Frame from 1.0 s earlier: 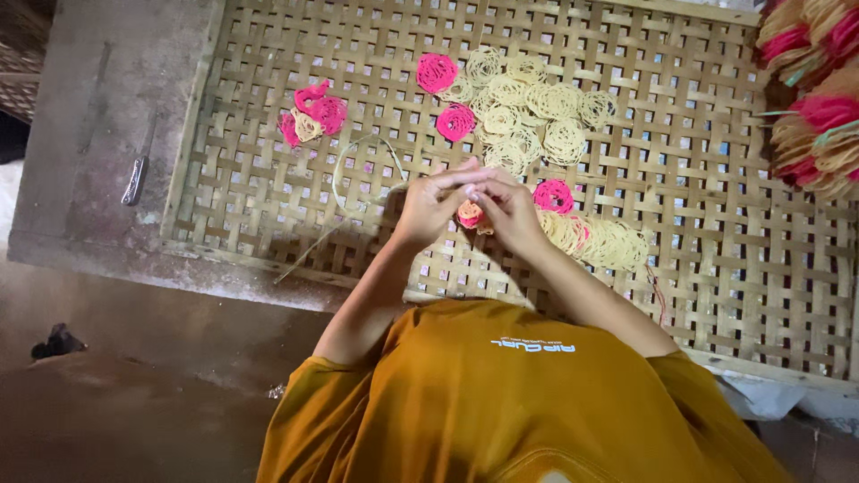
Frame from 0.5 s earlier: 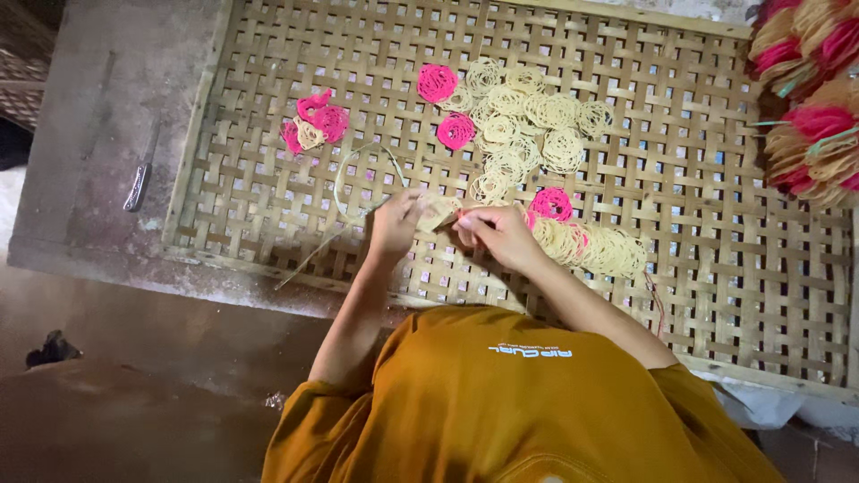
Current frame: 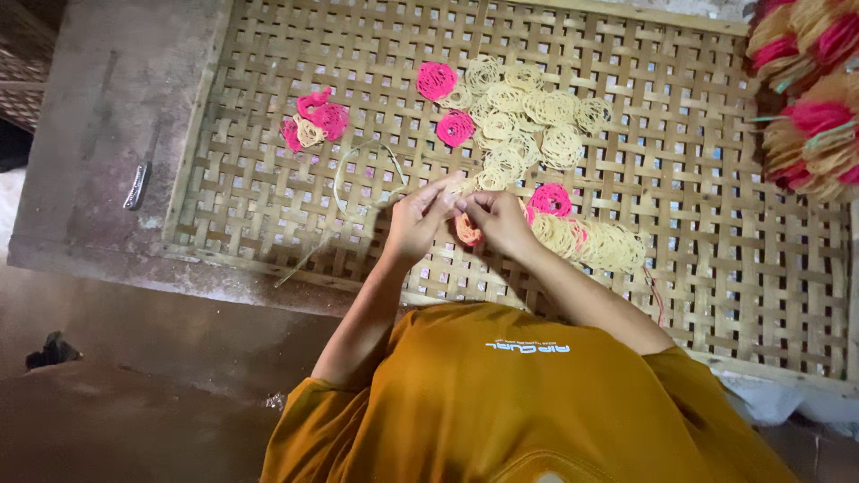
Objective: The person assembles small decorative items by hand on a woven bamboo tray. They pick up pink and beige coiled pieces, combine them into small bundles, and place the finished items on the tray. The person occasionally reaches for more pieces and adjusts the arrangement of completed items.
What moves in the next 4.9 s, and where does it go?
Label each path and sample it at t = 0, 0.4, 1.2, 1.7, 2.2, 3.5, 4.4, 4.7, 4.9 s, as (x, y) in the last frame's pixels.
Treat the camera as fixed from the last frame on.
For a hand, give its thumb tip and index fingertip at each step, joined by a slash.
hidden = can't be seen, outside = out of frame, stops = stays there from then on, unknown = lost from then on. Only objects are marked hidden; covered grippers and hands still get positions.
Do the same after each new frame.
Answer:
beige coiled piece: (456, 189) (441, 175) (471, 208) hidden hidden hidden hidden hidden hidden
beige coiled piece: (494, 180) (494, 180) hidden hidden (466, 159) hidden hidden hidden hidden
beige coiled piece: hidden hidden hidden hidden hidden (488, 126) (479, 173) hidden hidden
left hand: (445, 195)/(455, 174) (430, 181)/(437, 160) (461, 199)/(476, 181) (494, 190)/(488, 155) (461, 154)/(476, 139) (489, 125)/(495, 113) (482, 166)/(503, 154) (484, 156)/(504, 129) (486, 149)/(499, 128)
right hand: (461, 203)/(457, 214) (460, 208)/(455, 219) (486, 190)/(480, 180) (473, 232)/(470, 230) (476, 190)/(468, 199) (497, 183)/(485, 188) (497, 179)/(492, 171) (506, 186)/(496, 188) (504, 185)/(494, 187)

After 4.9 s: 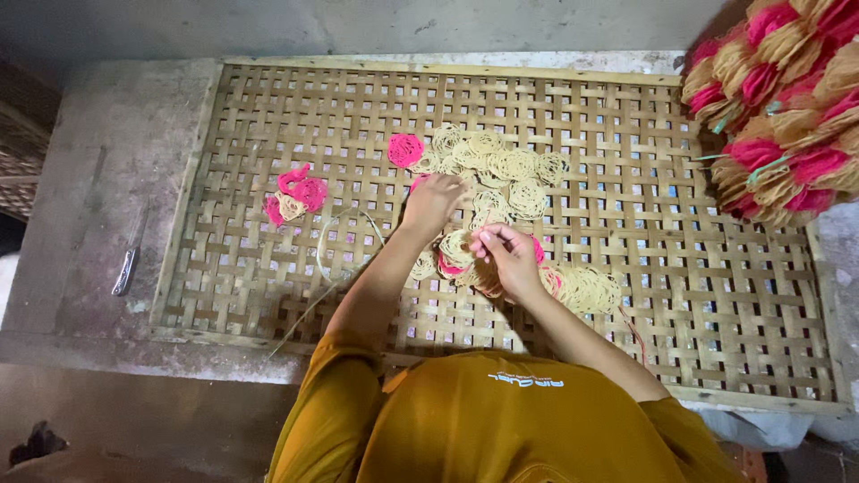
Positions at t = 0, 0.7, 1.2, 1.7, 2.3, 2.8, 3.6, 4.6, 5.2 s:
beige coiled piece: (421, 264) (421, 264) (421, 264) (421, 264) hidden hidden (444, 238) hidden hidden
beige coiled piece: hidden (459, 191) (455, 229) hidden hidden hidden hidden hidden hidden
beige coiled piece: hidden hidden hidden hidden (424, 214) (447, 251) hidden hidden hidden
beige coiled piece: hidden hidden hidden (459, 173) (459, 173) (459, 173) (459, 173) (454, 180) (450, 208)
left hand: (463, 200)/(473, 180) (445, 200)/(461, 186) (452, 219)/(466, 204) (436, 238)/(436, 211) (417, 230)/(418, 208) (431, 248)/(447, 224) (436, 233)/(440, 219) (445, 181)/(457, 183) (439, 218)/(452, 204)
right hand: (484, 233)/(474, 235) (460, 222)/(452, 232) (463, 220)/(455, 228) (466, 231)/(457, 229) (448, 243)/(444, 252) (450, 238)/(445, 247) (454, 243)/(446, 238) (468, 227)/(459, 234) (458, 216)/(451, 228)

